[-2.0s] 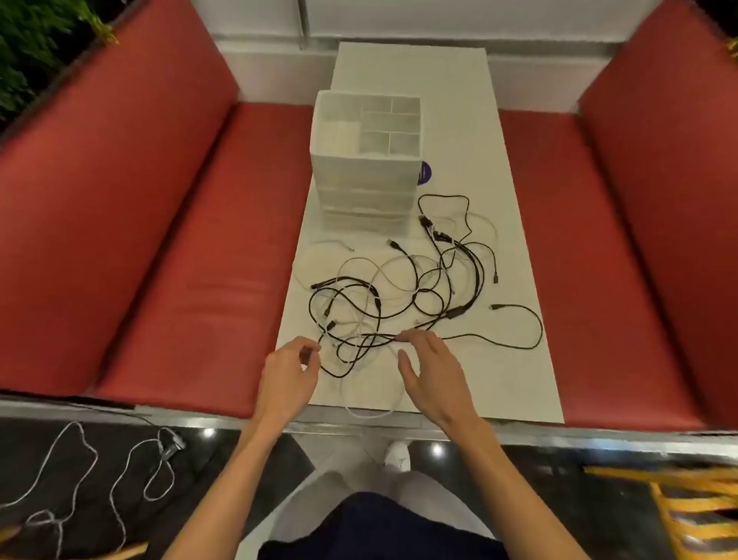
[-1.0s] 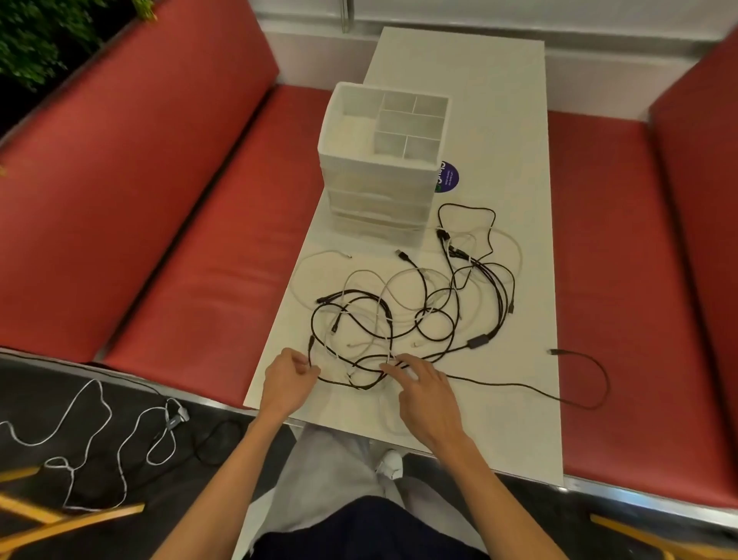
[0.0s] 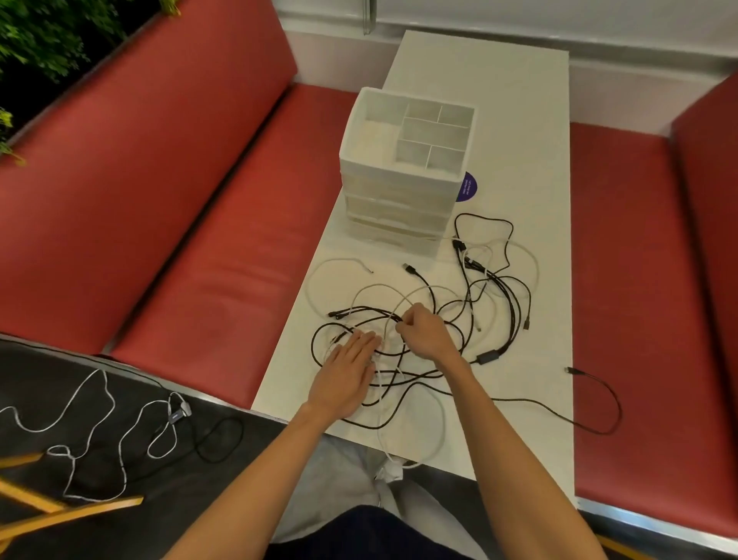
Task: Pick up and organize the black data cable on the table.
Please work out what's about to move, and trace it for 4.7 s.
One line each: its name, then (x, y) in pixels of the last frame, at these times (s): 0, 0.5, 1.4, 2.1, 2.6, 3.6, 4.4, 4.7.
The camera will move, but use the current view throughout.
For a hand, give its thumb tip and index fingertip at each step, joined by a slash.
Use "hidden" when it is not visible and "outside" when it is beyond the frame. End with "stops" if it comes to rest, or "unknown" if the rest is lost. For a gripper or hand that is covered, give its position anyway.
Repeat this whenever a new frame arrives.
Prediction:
bunch of black multi-head data cables: (395, 319) (404, 266) (395, 320) (385, 374) (380, 381) (377, 379) (387, 383) (393, 365)
left hand: (371, 362)/(376, 335) (358, 358)/(359, 343) (357, 281)/(399, 289) (378, 300)/(386, 332) (376, 305)/(372, 338) (372, 320)/(383, 339) (391, 325)/(411, 338) (387, 302)/(416, 307)
right hand: (400, 327)/(407, 331) (412, 267)/(407, 266) (406, 341)/(401, 322) (461, 330)/(461, 326) (505, 350)/(514, 356) (476, 359)/(459, 342) (504, 340)/(496, 326) (477, 347)/(465, 322)

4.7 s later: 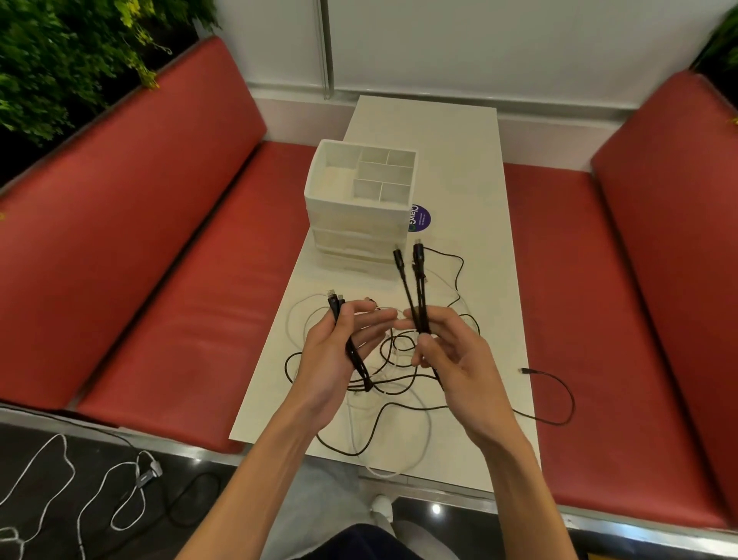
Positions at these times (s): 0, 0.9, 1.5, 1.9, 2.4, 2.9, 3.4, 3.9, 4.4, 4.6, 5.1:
bunch of black multi-head data cables: (362, 372) (389, 387) (394, 399) (379, 322) (323, 305) (339, 329) (321, 300) (317, 310) (300, 330) (279, 337) (267, 374)
white data cable: (352, 421) (352, 421) (352, 421) (352, 421) (352, 421) (352, 421) (352, 421) (352, 421) (352, 421) (386, 363) (377, 268)
left hand: (347, 304)/(373, 309) (386, 313)/(408, 329) (407, 320)/(424, 334) (370, 220)/(362, 267) (212, 177)/(227, 224) (375, 285)/(359, 265) (326, 231)/(323, 240) (315, 246)/(316, 257) (301, 274)/(295, 282) (281, 283)/(290, 289) (261, 329)/(278, 321)
right hand: (424, 335)/(412, 314) (395, 320)/(390, 305) (404, 312)/(403, 308) (355, 340)/(354, 319) (399, 327)/(420, 338) (357, 259)/(355, 269) (370, 278)/(363, 256) (418, 286)/(397, 270) (417, 263)/(401, 263) (413, 267)/(407, 289) (516, 189)/(504, 177)

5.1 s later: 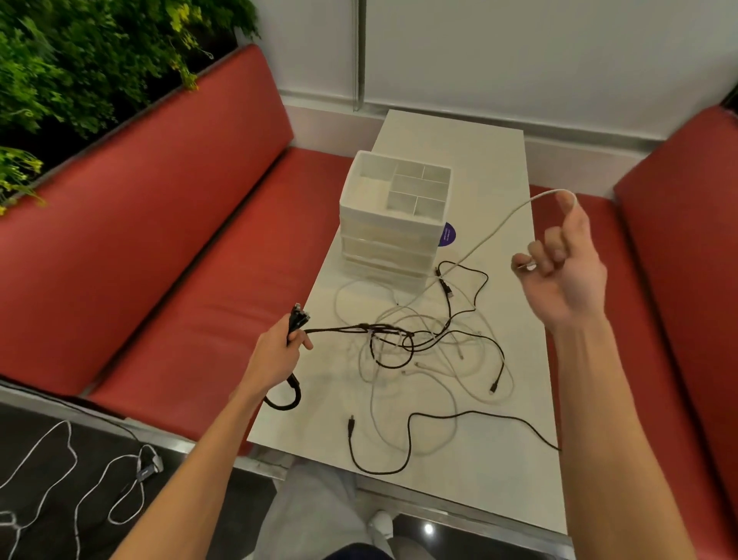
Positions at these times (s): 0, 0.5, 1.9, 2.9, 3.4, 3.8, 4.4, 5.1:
bunch of black multi-head data cables: (293, 379) (306, 383) (343, 421) (348, 345) (349, 327) (358, 314) (363, 311) (362, 270)
single black data cable: (473, 411) (473, 411) (479, 409) (467, 409) (394, 334) (392, 255) (404, 261) (426, 223)
white data cable: (444, 283) (408, 387) stops
left hand: (290, 333)/(307, 326) (302, 339)/(314, 340) (315, 346)/(312, 366) (324, 277)/(341, 309) (266, 227)/(283, 258) (320, 243)/(316, 257) (408, 277)/(411, 250) (360, 223)/(349, 217)
right hand: (566, 213)/(553, 200) (478, 322)/(468, 324) (390, 374)/(389, 373) (341, 360)/(346, 342) (401, 334)/(405, 335) (396, 260)/(421, 276) (396, 284)/(407, 250) (432, 306)/(417, 305)

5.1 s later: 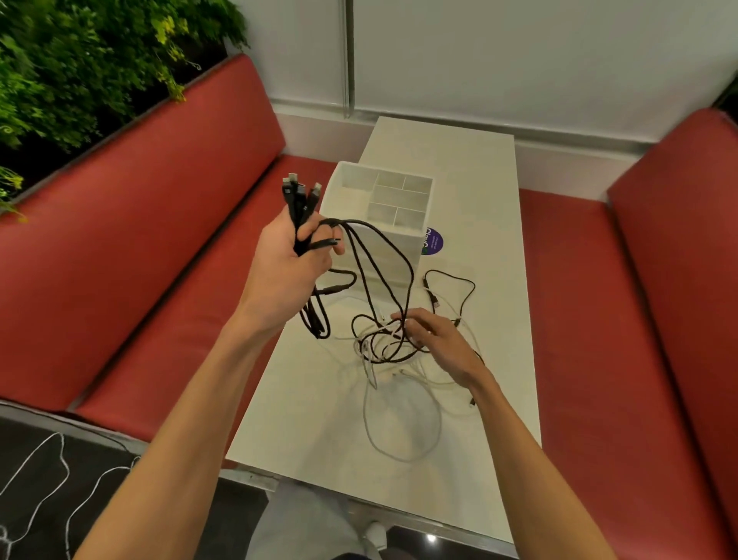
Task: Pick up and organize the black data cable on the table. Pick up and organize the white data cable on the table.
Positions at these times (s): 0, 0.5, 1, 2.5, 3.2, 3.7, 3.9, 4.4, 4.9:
bunch of black multi-head data cables: (323, 291) (322, 332) (349, 329) (337, 381) (319, 387) (322, 391) (322, 387) (322, 393) (326, 386)
single black data cable: (386, 242) (381, 273) (399, 270) hidden hidden hidden hidden hidden hidden
white data cable: (372, 381) (372, 381) (405, 375) (461, 160) (453, 246) (411, 390) (403, 420) (389, 420) (382, 415)
left hand: (322, 242)/(306, 238) (323, 291)/(326, 278) (354, 289)/(358, 280) (354, 374)/(345, 360) (329, 379)/(316, 371) (332, 371)/(311, 340) (323, 353)/(306, 332) (309, 338)/(285, 352) (309, 336)/(290, 342)
right hand: (409, 321)/(394, 320) (442, 320)/(438, 315) (375, 382)/(386, 371) outside/(528, 21) (547, 135)/(538, 151) (442, 355)/(439, 364) (423, 398)/(422, 405) (430, 371)/(418, 386) (382, 326)/(379, 330)

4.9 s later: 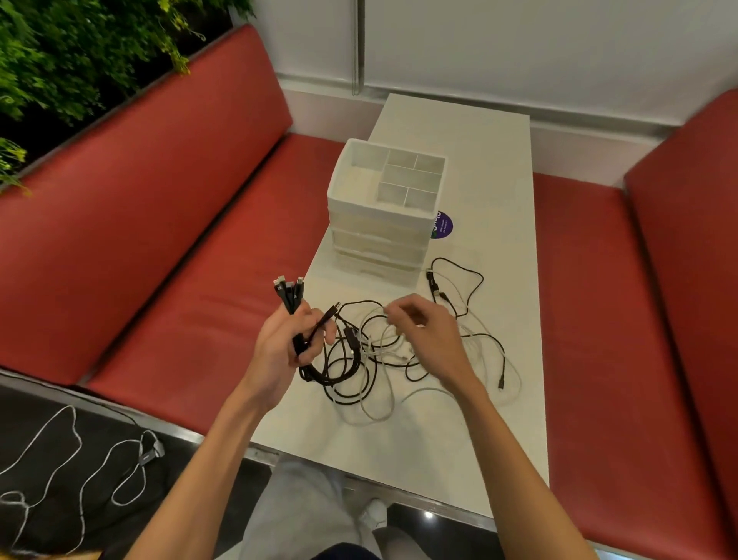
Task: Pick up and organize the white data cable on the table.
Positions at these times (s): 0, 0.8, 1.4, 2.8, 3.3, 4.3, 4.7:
bunch of black multi-head data cables: (334, 367) (327, 367) (337, 362) (373, 343) (355, 285) (349, 300) (318, 249)
white data cable: (398, 398) (392, 397) (417, 394) (387, 363) (379, 307) (410, 311) (375, 212)
left hand: (318, 317)/(298, 322) (316, 314)/(301, 328) (325, 305)/(319, 327) (374, 292)/(391, 279) (312, 199)/(326, 219) (378, 272)/(377, 263) (329, 186)/(302, 196)
right hand: (391, 309)/(388, 313) (372, 275)/(371, 278) (439, 317)/(436, 316) (384, 298)/(388, 295) (367, 307)/(376, 312) (379, 260)/(388, 248) (409, 275)/(421, 301)

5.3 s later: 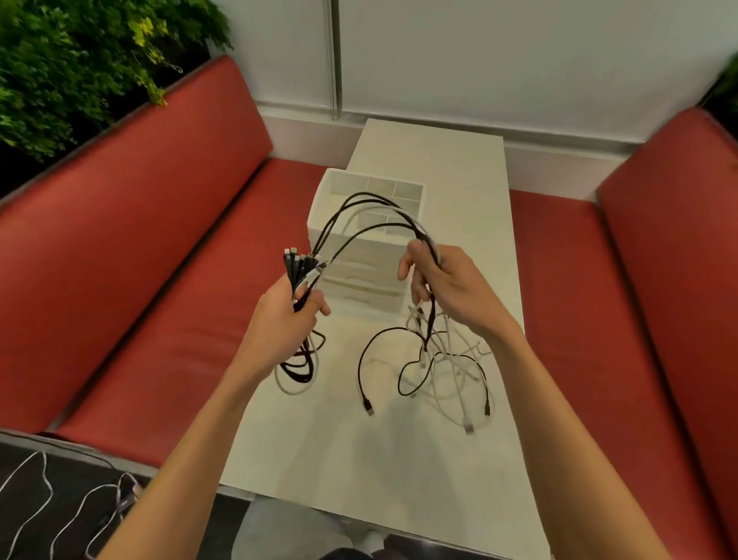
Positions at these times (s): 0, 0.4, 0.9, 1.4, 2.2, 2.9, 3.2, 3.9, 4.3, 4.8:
bunch of black multi-head data cables: (306, 312) (343, 301) (355, 274) (346, 275) (338, 287) (301, 298) (305, 310) (333, 324) (333, 325) (311, 317)
white data cable: (392, 210) (377, 248) (396, 244) (372, 281) (368, 306) (343, 320) (348, 335) (364, 344) (365, 345) (356, 335)
left hand: (314, 297)/(317, 304) (388, 266)/(380, 258) (406, 281)/(383, 246) (358, 221)/(339, 244) (337, 246)/(335, 259) (292, 260)/(287, 277) (300, 266)/(299, 282) (329, 279)/(330, 292) (331, 282)/(319, 298) (306, 277)/(298, 294)
right hand: (412, 238)/(402, 279) (358, 276)/(356, 294) (369, 297)/(355, 304) (415, 295)/(409, 283) (436, 316)/(427, 306) (478, 331)/(485, 343) (491, 314)/(483, 314) (529, 331)/(530, 314) (476, 416)/(474, 376) (417, 370)/(410, 357)

